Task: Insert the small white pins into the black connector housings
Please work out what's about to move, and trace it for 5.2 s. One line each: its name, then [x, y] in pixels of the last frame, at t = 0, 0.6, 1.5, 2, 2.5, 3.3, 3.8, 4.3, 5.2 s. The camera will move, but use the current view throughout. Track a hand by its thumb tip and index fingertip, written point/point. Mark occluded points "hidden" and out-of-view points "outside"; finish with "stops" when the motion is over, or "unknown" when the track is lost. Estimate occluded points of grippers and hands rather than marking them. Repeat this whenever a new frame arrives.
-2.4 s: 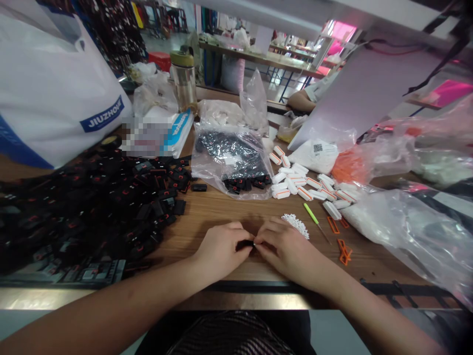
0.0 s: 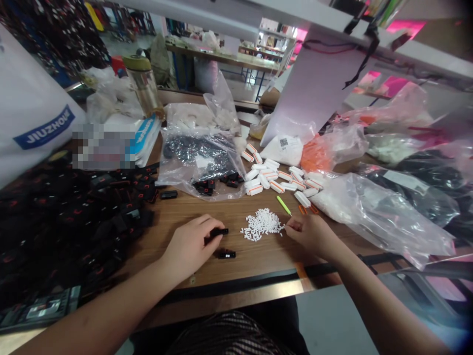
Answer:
right hand: [288, 228]/[289, 234] [290, 226]/[290, 233] [229, 232]/[229, 236] [228, 237]/[226, 241] [234, 183]/[233, 186] [267, 205]/[267, 211] [277, 215]/[278, 221] [275, 214]/[276, 220] [227, 235]/[227, 239]

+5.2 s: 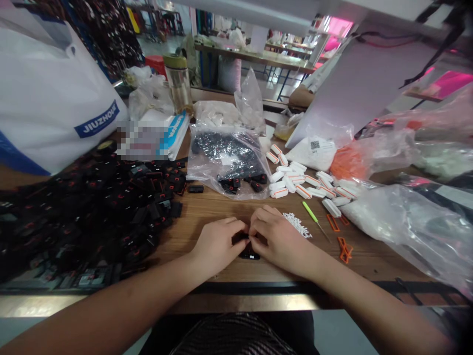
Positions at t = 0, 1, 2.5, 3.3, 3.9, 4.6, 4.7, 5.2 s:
left hand: [245, 239]/[246, 238] [241, 244]/[247, 239] [241, 228]/[243, 224] [240, 230]/[246, 225] stops
right hand: [252, 236]/[252, 239] [255, 188]/[256, 183] [316, 234]/[318, 244] [270, 224]/[270, 228] [252, 225]/[253, 230] [251, 224]/[252, 230] [251, 224]/[252, 231] [270, 220]/[261, 222]

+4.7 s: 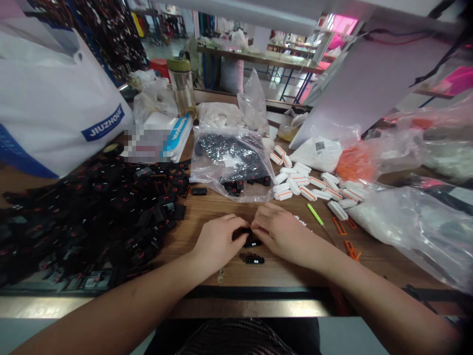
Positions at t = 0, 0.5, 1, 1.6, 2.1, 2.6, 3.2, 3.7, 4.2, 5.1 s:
left hand: [244, 234]/[250, 231] [243, 234]/[250, 230] [245, 233]/[249, 230] [245, 233]/[250, 229] [245, 233]/[250, 229] [244, 234]/[250, 230] [244, 235]/[249, 232] [244, 235]/[249, 232] [244, 237]/[250, 233] [245, 223]/[252, 216]
right hand: [255, 227]/[256, 234] [274, 224]/[265, 225] [308, 222]/[304, 226] [311, 225]/[309, 232] [311, 226]/[309, 232] [275, 229]/[273, 234] [257, 230]/[256, 233] [255, 231]/[253, 234] [254, 208]/[251, 212] [274, 211]/[271, 216]

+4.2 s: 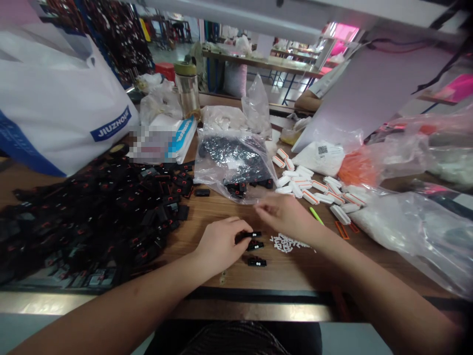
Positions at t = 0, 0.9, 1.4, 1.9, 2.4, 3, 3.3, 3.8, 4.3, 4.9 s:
left hand: [246, 239]/[252, 236] [248, 225]/[254, 218] [244, 227]/[249, 220] [244, 228]/[249, 222] [245, 227]/[251, 222] [244, 230]/[246, 225] stops
right hand: [257, 210]/[253, 215] [276, 214]/[273, 219] [309, 223]/[305, 227] [307, 218]/[305, 224] [304, 216]/[301, 222] [268, 222]/[268, 227] [256, 224]/[256, 227] [254, 225]/[254, 231] [302, 219]/[299, 224] [310, 224]/[307, 229]

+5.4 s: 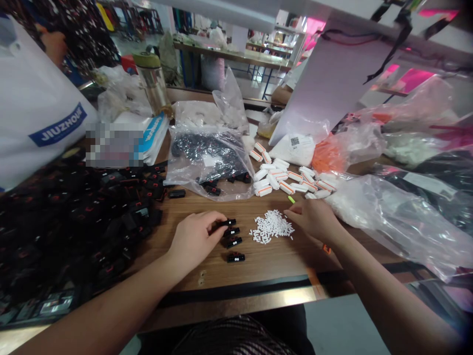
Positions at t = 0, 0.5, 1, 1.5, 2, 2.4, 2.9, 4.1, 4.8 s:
black connector housing: hidden hidden hidden hidden hidden hidden [209, 184] [222, 218] [222, 219]
left hand: [223, 227]/[224, 223] [223, 227]/[226, 223] [222, 227]/[226, 223] [222, 227]/[226, 222] [217, 231]/[226, 224] [218, 222]/[224, 221] [215, 218]/[222, 216] [222, 220]/[227, 214] [222, 221]/[228, 215]
right hand: [287, 211]/[291, 219] [262, 210]/[263, 216] [230, 220]/[232, 224] [232, 225]/[229, 229] [218, 194]/[215, 190] [219, 192]/[217, 192] [211, 192]/[216, 192] [292, 218]/[286, 219] [289, 215]/[289, 220]

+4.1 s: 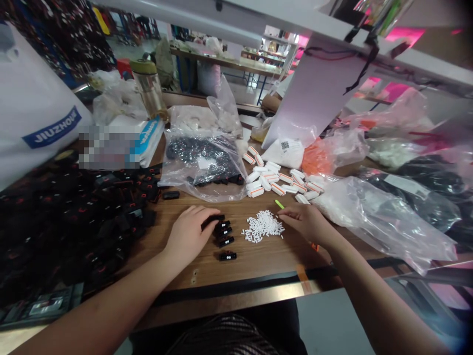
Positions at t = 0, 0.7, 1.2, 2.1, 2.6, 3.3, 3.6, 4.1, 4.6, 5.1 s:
black connector housing: [215, 218] [216, 219] [214, 218] [214, 222] [215, 222] [221, 225] [221, 225] [220, 225] [221, 225] [216, 227]
left hand: [215, 220]/[220, 214] [215, 221]/[221, 215] [215, 220]/[220, 214] [217, 225]/[223, 217] [217, 225]/[223, 217] [220, 230]/[226, 221] stops
right hand: [282, 217]/[277, 219] [279, 215]/[280, 220] [279, 215]/[278, 219] [226, 220]/[224, 224] [227, 224]/[219, 222] [269, 208]/[267, 215] [275, 214]/[273, 218] [278, 215]/[276, 220] [272, 214]/[272, 221] [227, 225]/[225, 229]

